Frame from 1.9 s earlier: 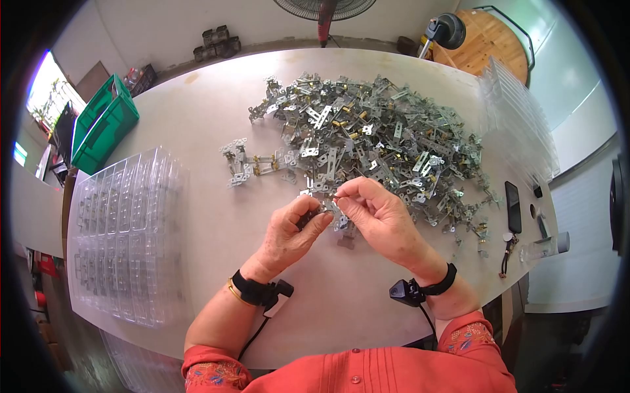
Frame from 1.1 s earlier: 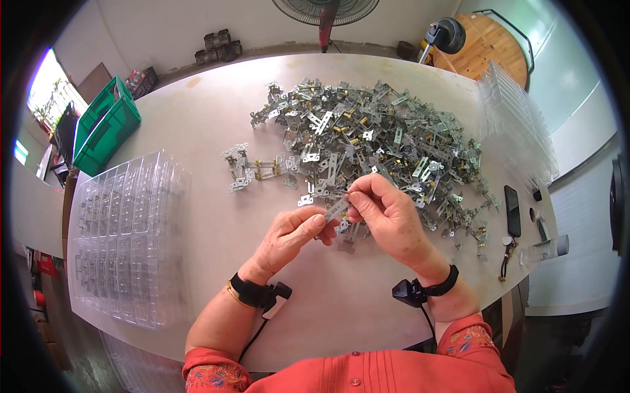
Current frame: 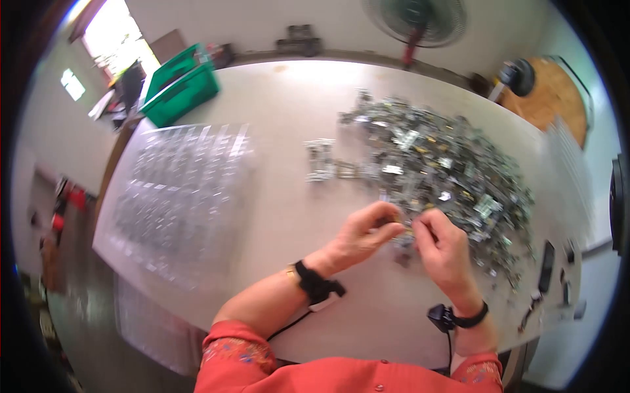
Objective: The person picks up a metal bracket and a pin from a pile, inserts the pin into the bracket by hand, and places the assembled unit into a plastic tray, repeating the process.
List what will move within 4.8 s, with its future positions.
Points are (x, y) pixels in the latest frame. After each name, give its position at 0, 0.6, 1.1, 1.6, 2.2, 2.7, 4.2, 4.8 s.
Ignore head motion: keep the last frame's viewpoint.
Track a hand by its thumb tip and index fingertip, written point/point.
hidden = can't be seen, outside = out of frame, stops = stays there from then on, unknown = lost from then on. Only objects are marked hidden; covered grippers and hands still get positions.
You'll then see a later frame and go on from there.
silver metal bracket: (407, 226) (412, 221) (406, 222) (411, 204) (392, 187) (391, 183) (182, 157) hidden
thin metal pin: (421, 211) (426, 208) (425, 207) (432, 202) (366, 310) (361, 318) stops
left hand: (398, 229)/(399, 216) (400, 228)/(408, 232) (403, 234)/(402, 219) (399, 222)/(393, 211) (384, 205)/(383, 198) (386, 201)/(385, 194) (177, 160)/(176, 167) (186, 162)/(179, 167)
right hand: (418, 224)/(420, 225) (433, 214)/(431, 209) (430, 215)/(424, 213) (439, 209)/(435, 207) (376, 306)/(372, 308) (371, 316)/(366, 322) stops

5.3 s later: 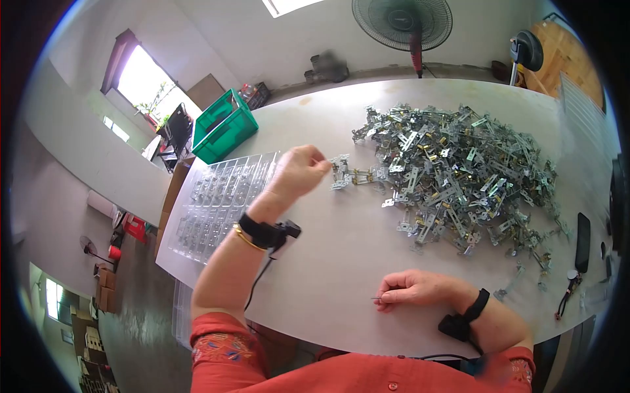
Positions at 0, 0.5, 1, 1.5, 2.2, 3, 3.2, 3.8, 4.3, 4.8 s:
silver metal bracket: (340, 173) (339, 172) (336, 164) (363, 185) (379, 210) (379, 210) (379, 210) (381, 209) stops
left hand: (328, 163)/(320, 162) (342, 195)/(337, 179) (330, 170)/(329, 166) (340, 178)/(347, 179) (363, 208)/(355, 202) (471, 302)/(484, 279) (465, 296)/(479, 275) (437, 217)/(437, 205) (377, 214)/(377, 204) (376, 218)/(375, 210)

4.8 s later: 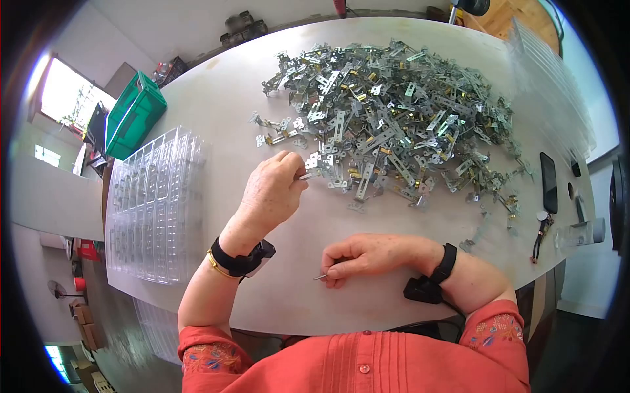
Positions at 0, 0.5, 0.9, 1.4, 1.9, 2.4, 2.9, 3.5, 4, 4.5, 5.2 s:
thin metal pin: (320, 277) (319, 278) (320, 277) (317, 277) (336, 178) (337, 177) (340, 186) (354, 179) (344, 187) (346, 188) (353, 184)
silver metal bracket: (309, 172) (311, 172) (311, 164) (309, 176) (305, 183) (317, 182) (334, 199) (336, 188) (325, 183) (330, 185) (338, 214)
left hand: (299, 180)/(297, 172) (313, 174)/(308, 170) (313, 160)/(313, 157) (306, 158)/(320, 163) (305, 161)/(315, 176) (313, 171)/(318, 182) (332, 189)/(328, 199) (322, 182)/(325, 196) (313, 169)/(320, 184) (319, 180)/(319, 191) (335, 210)/(331, 219)
right hand: (329, 274)/(331, 280) (329, 275)/(332, 281) (329, 275)/(331, 281) (326, 275)/(328, 281) (344, 188)/(343, 191) (345, 185)/(345, 186) (347, 194)/(344, 188) (361, 178)/(360, 181) (351, 190)/(350, 193) (351, 191)/(350, 195) (357, 191)/(353, 195)

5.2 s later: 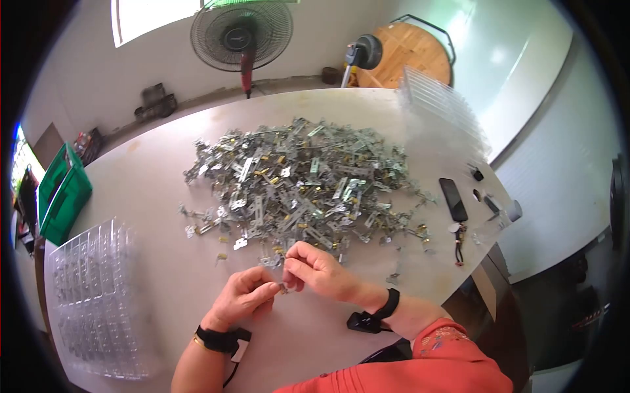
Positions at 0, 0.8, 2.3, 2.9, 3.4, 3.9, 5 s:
thin metal pin: (283, 258) (283, 251) (269, 260) (258, 256) (257, 250) (280, 213) (260, 248)
silver metal bracket: (279, 286) (262, 266) (255, 268) (252, 268) (256, 271) (253, 270) (244, 261)
left hand: (276, 283)/(273, 291) (241, 259)/(259, 264) (252, 260)/(261, 261) (252, 260)/(259, 264) (260, 265)/(264, 266) (251, 259)/(261, 264) (236, 250)/(253, 255)
right hand: (289, 264)/(286, 267) (294, 253)/(289, 252) (277, 264)/(276, 265) (264, 258)/(264, 258) (266, 256)/(270, 258) (287, 217)/(282, 227) (270, 253)/(271, 257)

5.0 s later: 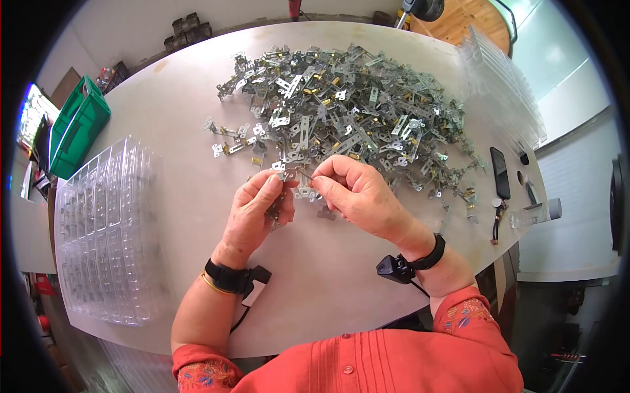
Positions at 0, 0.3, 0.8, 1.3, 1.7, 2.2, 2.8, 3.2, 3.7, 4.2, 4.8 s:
thin metal pin: (305, 175) (306, 176) (310, 180) (306, 194) (305, 183) (318, 164) (328, 152) (308, 186) (311, 185) (317, 173) (326, 158)
silver metal bracket: (281, 189) (280, 192) (289, 198) (303, 203) (301, 196) (302, 193) (305, 170) (303, 175) (310, 179) (301, 171) (316, 190)
left hand: (274, 174)/(293, 182) (276, 177)/(293, 183) (290, 191)/(299, 194) (311, 217)/(310, 217) (308, 207)/(303, 205) (284, 187)/(302, 185) (297, 195)/(305, 189) (300, 197)/(292, 178) (303, 200)/(292, 177) (294, 192)/(290, 177) (307, 206)/(310, 195)
right hand: (317, 182)/(316, 188) (319, 183)/(320, 189) (321, 186)/(318, 181) (313, 198)/(311, 199) (317, 189)/(317, 189) (327, 171)/(327, 172) (338, 162)/(341, 159) (322, 192)/(326, 190) (321, 190)/(323, 188) (328, 181)/(329, 178) (334, 163)/(328, 164)

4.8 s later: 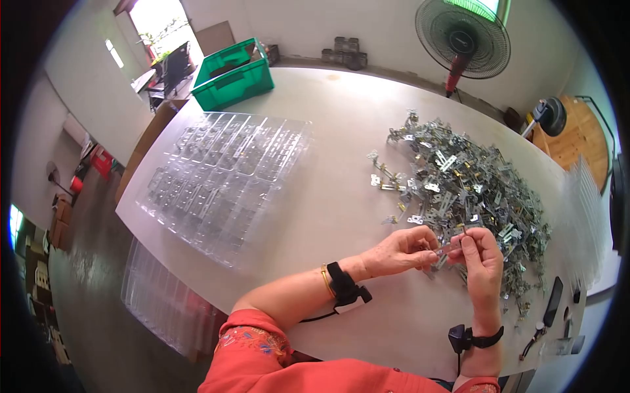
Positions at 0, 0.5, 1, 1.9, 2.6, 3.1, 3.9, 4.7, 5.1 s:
thin metal pin: (464, 231) (462, 235) (479, 229) (455, 244) (452, 235) (466, 211) hidden hidden hidden
silver metal bracket: (446, 250) (444, 252) (423, 218) hidden hidden hidden hidden hidden hidden
left hand: (435, 257)/(436, 251) (441, 259)/(440, 246) (415, 226)/(413, 217) (216, 214)/(211, 213) (237, 210)/(226, 210) (458, 337)/(464, 331) (463, 329)/(466, 326) (460, 333)/(465, 330) (479, 340)/(495, 323)
right hand: (467, 237)/(463, 236) (468, 237)/(465, 236) (479, 242)/(477, 237) (460, 253)/(458, 252) (455, 244)/(454, 240) (468, 215)/(465, 216) (459, 224)/(465, 217) (446, 238)/(453, 233) (437, 235)/(445, 232)

